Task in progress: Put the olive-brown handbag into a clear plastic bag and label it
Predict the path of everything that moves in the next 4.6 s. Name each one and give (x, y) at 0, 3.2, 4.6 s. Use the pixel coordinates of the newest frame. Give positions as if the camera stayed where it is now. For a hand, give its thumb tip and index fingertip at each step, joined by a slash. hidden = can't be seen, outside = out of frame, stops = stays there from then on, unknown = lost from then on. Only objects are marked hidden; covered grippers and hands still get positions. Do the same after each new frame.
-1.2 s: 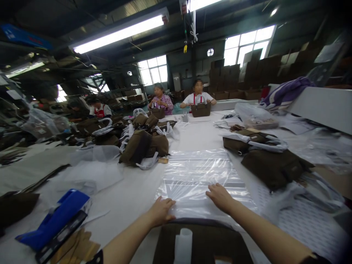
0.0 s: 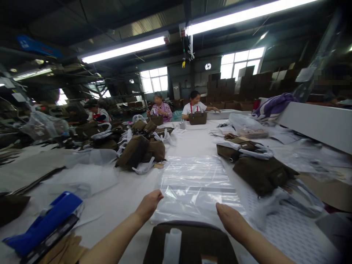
olive-brown handbag with tag: (191, 248) outside (186, 191)
clear plastic bag: (194, 191) outside (186, 181)
left hand: (163, 198)/(161, 201) outside (133, 160)/(138, 165)
right hand: (224, 214)/(219, 216) outside (250, 158)/(246, 163)

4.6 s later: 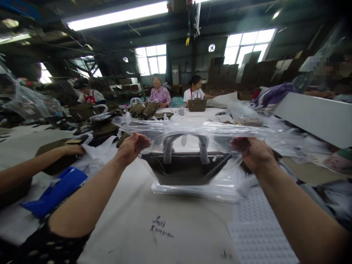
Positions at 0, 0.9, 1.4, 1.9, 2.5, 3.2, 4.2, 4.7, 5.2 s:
olive-brown handbag with tag: (186, 166) (185, 180) stops
clear plastic bag: (187, 156) (181, 202) (189, 196) stops
white sheet of labels: (262, 242) (266, 250) (267, 239) (268, 236) (268, 234) (266, 233) (266, 233) (266, 233) (263, 234)
left hand: (138, 136)/(144, 141) (178, 197)/(184, 198) (250, 223)/(239, 209) (244, 217)/(242, 201) (208, 205)/(205, 200) (194, 214)/(192, 211) (192, 215)/(190, 212) (191, 215)/(189, 212) (212, 211)/(212, 210)
right hand: (246, 137)/(242, 141) (285, 257)/(291, 246) outside/(280, 249) outside/(303, 256) outside/(266, 252) (268, 251)/(261, 239) (262, 238)/(258, 228) unknown

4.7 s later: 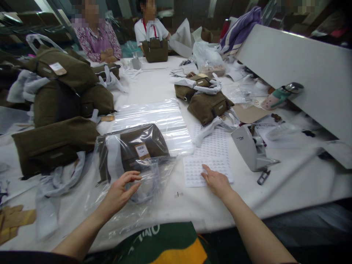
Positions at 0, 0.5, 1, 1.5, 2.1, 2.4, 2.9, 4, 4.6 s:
white sheet of labels: (208, 171) (207, 172) (203, 173) (208, 176) (216, 176) (217, 178) (214, 180) (199, 185) hidden
small label sticker: hidden hidden hidden hidden hidden hidden (231, 166) (184, 156) (95, 143)
left hand: (139, 184)/(140, 181) (157, 175)/(159, 173) (122, 205)/(158, 194) (183, 174)/(182, 161) (241, 164)/(231, 161) (242, 167)/(231, 160) (231, 168)/(229, 160) (136, 174)/(141, 170) (116, 164)/(114, 151)

